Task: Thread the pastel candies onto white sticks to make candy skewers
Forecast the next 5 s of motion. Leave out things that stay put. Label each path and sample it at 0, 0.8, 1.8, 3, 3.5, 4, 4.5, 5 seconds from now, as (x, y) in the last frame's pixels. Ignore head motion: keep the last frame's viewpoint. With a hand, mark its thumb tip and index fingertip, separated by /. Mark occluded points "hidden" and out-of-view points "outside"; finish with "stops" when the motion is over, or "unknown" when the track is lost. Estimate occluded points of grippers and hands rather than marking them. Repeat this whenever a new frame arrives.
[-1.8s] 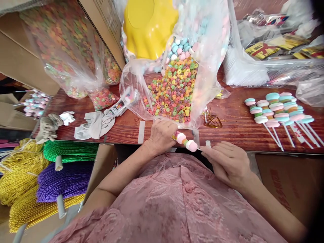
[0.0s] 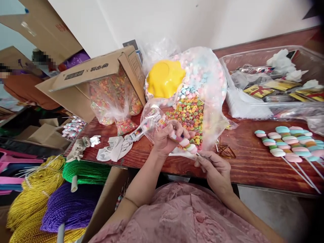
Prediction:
pink-ended pastel candy skewer: (184, 142) (178, 144) (181, 145) (179, 144) (179, 146) (181, 144) (177, 146) (176, 146)
clear printed candy sleeve: (161, 123) (163, 126) (165, 130) (165, 132) (164, 132) (166, 131) (161, 131) (162, 132)
left hand: (172, 121)/(178, 128) (164, 123)/(171, 135) (165, 123)/(174, 137) (170, 129)/(174, 132) (166, 128)/(174, 135) (169, 130)/(181, 134) (164, 123)/(167, 132) (168, 126)/(169, 137)
right hand: (199, 157)/(196, 155) (191, 155)/(190, 159) (198, 155)/(193, 151) (193, 162)/(186, 157) (191, 159)/(189, 162) (192, 158)/(189, 160) (191, 161)/(185, 159) (188, 157)/(188, 163)

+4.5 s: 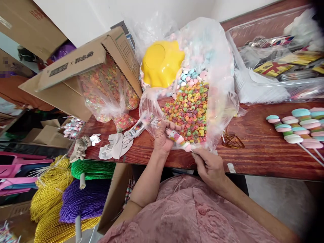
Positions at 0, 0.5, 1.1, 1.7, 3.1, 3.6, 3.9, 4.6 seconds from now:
pink-ended pastel candy skewer: (180, 140) (179, 141) (180, 140) (177, 137) (180, 130) (194, 141) (196, 159) hidden
clear printed candy sleeve: (160, 126) (162, 127) (165, 127) (163, 128) (176, 123) (195, 131) (196, 159) hidden
left hand: (163, 116)/(167, 127) (168, 119)/(170, 132) (174, 122)/(176, 133) (173, 122)/(174, 133) (198, 139)/(204, 149) (204, 163)/(200, 177) (198, 172)/(188, 173) (192, 164)/(188, 170)
right hand: (195, 155)/(189, 153) (192, 151)/(192, 158) (190, 150)/(185, 149) (197, 147)/(197, 152) (191, 150)/(187, 154) (198, 156)/(189, 156) (196, 161)/(193, 160) (196, 162)/(192, 160)

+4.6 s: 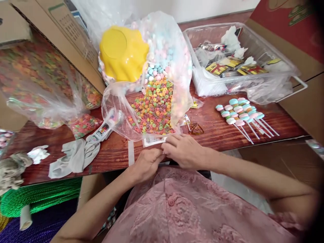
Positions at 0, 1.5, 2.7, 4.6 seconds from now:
pink-ended pastel candy skewer: hidden (164, 138) (173, 124) (198, 172)
clear printed candy sleeve: hidden (166, 132) (175, 120) (208, 177)
gold twist tie: hidden hidden (162, 131) (179, 154)
left hand: (166, 156)/(162, 163) (161, 149)/(161, 152) (169, 134)/(164, 137) (177, 162)/(172, 159)
right hand: (169, 154)/(166, 152) (192, 124)/(191, 127) (175, 138)/(174, 124) unknown

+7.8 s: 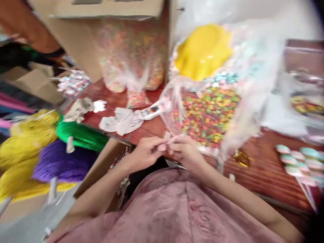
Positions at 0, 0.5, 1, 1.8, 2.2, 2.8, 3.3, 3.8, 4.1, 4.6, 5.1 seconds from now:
white-ended pastel candy skewer: (290, 162) (290, 162) (290, 162) (290, 162) (290, 162) (290, 162) (284, 168) (268, 182) (242, 176) (231, 176) (223, 174)
clear printed candy sleeve: hidden (201, 147) (201, 147) (206, 145) (206, 144) (202, 146) (201, 151) (209, 157) (207, 158) (211, 164) (205, 165)
left hand: (168, 150)/(169, 152) (158, 149)/(156, 150) (201, 155)/(198, 154) (205, 149)/(200, 149) (206, 146)/(204, 148) (206, 150)/(205, 150) (204, 156)/(204, 156) (208, 159)/(201, 160) (208, 160)/(202, 162) (209, 163)/(206, 166) (213, 173)/(205, 168)
right hand: (171, 143)/(167, 147) (213, 167)/(208, 164) (228, 165)/(218, 156) (280, 176)/(269, 170) (312, 180)/(299, 173) (305, 182)/(299, 182) (298, 186)/(291, 185) (294, 202)/(292, 197) (270, 196)/(261, 190) (261, 195)/(252, 190) (259, 193)/(250, 190)

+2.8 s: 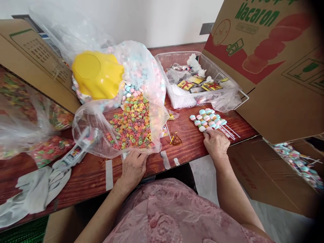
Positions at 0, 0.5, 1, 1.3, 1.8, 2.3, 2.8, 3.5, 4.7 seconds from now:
white-ended pastel candy skewer: (198, 124) (196, 130) (183, 153) (172, 159) (166, 165) (162, 168) (155, 168) (153, 171) (137, 140)
clear printed candy sleeve: (143, 153) (144, 158) (150, 160) (149, 161) (151, 165) (152, 168) (146, 168) (148, 171) (111, 124)
left hand: (145, 155)/(146, 155) (146, 161)/(147, 160) (147, 163)/(143, 168) (148, 165)/(145, 169) (147, 167)/(147, 171) (157, 172)/(151, 172) (155, 172)/(148, 169) (152, 181)/(151, 174) (119, 114)/(125, 118)
right hand: (206, 132)/(206, 133) (204, 138)/(203, 138) (197, 156)/(193, 155) (188, 161)/(183, 161) (183, 166)/(178, 166) (179, 167)/(174, 169) (174, 164)/(172, 171) (168, 169)/(164, 173) (151, 150)/(148, 148)

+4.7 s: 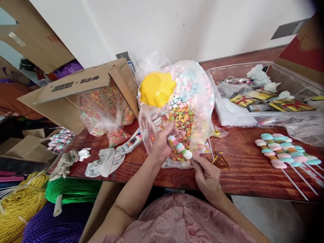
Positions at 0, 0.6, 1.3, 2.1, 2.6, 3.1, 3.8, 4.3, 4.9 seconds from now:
white-ended pastel candy skewer: (180, 148) (168, 151) (167, 149) (165, 153) (164, 151) (168, 152) (169, 152) (166, 150) (169, 152)
clear printed candy sleeve: (163, 128) (154, 132) (149, 137) (147, 141) (151, 137) (150, 141) (151, 141) (153, 135) (150, 142)
left hand: (173, 122)/(174, 126) (164, 129)/(163, 140) (156, 130)/(160, 135) (148, 132)/(159, 144) (163, 144)/(168, 150) (152, 131)/(156, 141) (155, 134)/(160, 141) (168, 141)/(170, 150) (150, 133)/(158, 141)
right hand: (192, 162)/(189, 158) (179, 165)/(176, 165) (181, 163)/(176, 160) (178, 163)/(177, 166) (178, 164)/(173, 165) (183, 165)/(177, 161) (184, 164)/(179, 161) (180, 164)/(175, 162) (185, 165)/(178, 160)

